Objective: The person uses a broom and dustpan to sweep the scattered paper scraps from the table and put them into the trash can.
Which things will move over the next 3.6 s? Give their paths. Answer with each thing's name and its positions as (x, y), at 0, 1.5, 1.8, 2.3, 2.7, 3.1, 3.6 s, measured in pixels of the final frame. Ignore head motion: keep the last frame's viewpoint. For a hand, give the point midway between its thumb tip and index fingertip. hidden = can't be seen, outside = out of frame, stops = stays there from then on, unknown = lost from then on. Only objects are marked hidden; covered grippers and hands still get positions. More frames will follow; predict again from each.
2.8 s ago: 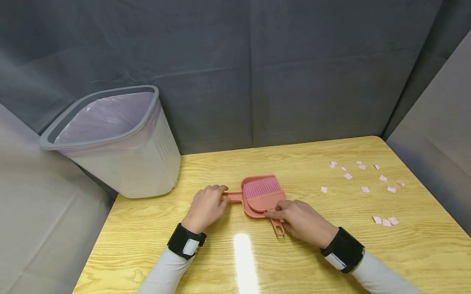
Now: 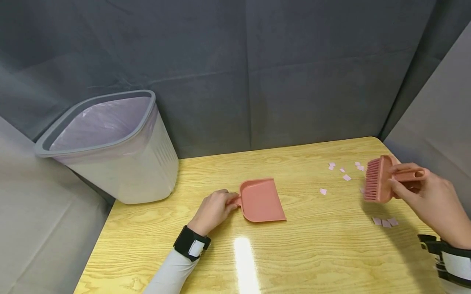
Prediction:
pink hand brush: (386, 178) (395, 213) (370, 207) (341, 199) (328, 195) (336, 187) (339, 198)
pink paper scrap: (377, 221) (377, 221) (365, 221) (333, 215) (319, 213) (312, 213) (312, 213)
pink paper scrap: (386, 224) hidden hidden hidden (322, 209) (315, 207) (315, 207)
right hand: (391, 175) (386, 197) (360, 195) (330, 188) (319, 185) (328, 176) (328, 184)

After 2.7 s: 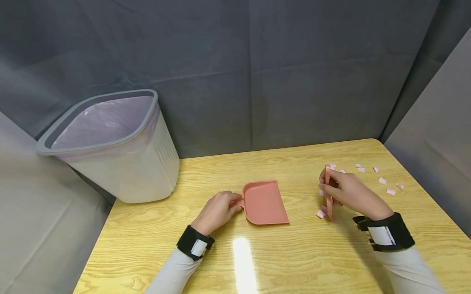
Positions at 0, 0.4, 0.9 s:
pink hand brush: (329, 196) (337, 188) (340, 199)
right hand: (320, 186) (329, 177) (329, 185)

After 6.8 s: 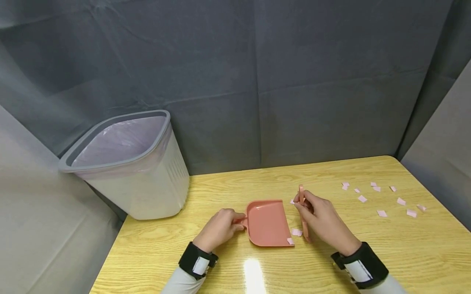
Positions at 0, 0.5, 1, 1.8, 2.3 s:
pink dustpan: (268, 224) (267, 224) (268, 223) (265, 217) (252, 199)
pink hand brush: (303, 215) (306, 208) (299, 214) (316, 200) (312, 213)
pink paper scrap: (290, 241) (290, 241) (290, 241) (289, 232) (280, 212)
pink paper scrap: (295, 232) (283, 229) (284, 229) (276, 221) (265, 202)
pink paper scrap: (299, 233) (292, 233) (293, 233) (288, 234) (286, 234)
left hand: (247, 221) (247, 221) (248, 221) (246, 216) (230, 202)
right hand: (296, 203) (304, 192) (296, 200) (317, 184) (307, 195)

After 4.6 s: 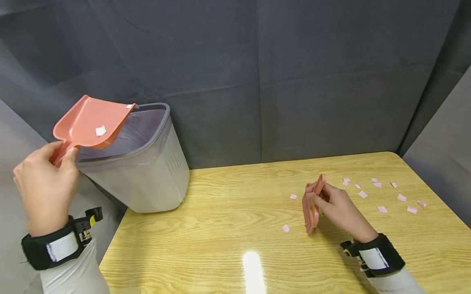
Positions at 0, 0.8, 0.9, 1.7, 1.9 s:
pink dustpan: (92, 123) (102, 124) (108, 124) (129, 131) (123, 128)
pink paper scrap: (130, 106) (142, 134) (145, 135) hidden hidden
pink paper scrap: (100, 131) (110, 149) (112, 149) hidden hidden
left hand: (72, 145) (77, 139) (81, 136) (98, 135) (91, 133)

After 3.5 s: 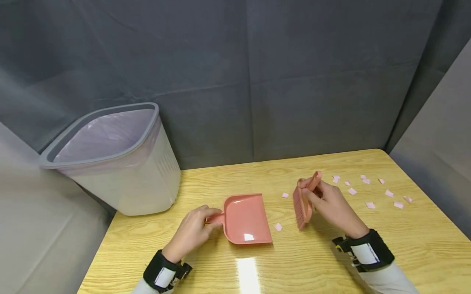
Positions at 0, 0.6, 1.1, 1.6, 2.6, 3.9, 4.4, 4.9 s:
pink dustpan: (245, 220) (247, 227) (248, 227) (251, 226) stops
pink hand brush: (304, 202) (285, 203) (297, 185) (293, 190) (294, 200) (282, 219) (288, 210) (283, 203)
pink paper scrap: (285, 195) (285, 195) (285, 195) (285, 194) (286, 217) (273, 226) (268, 230) (268, 230)
pink paper scrap: (278, 227) (275, 224) (282, 213) (286, 218) (286, 218) (275, 229) (270, 233) (270, 233)
left hand: (225, 218) (227, 224) (229, 225) stops
right hand: (302, 185) (288, 195) (299, 181) (292, 195) (298, 205) (273, 210) (284, 198) (284, 206)

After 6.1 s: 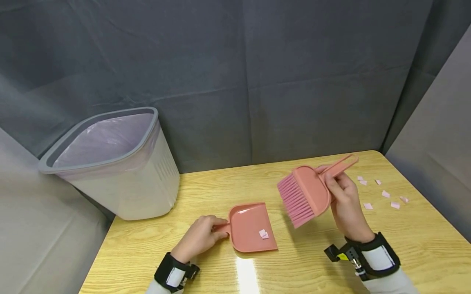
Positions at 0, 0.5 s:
pink dustpan: (251, 228) (237, 205)
pink paper scrap: (262, 233) (249, 207)
pink paper scrap: (265, 236) (252, 211)
left hand: (231, 227) (215, 210)

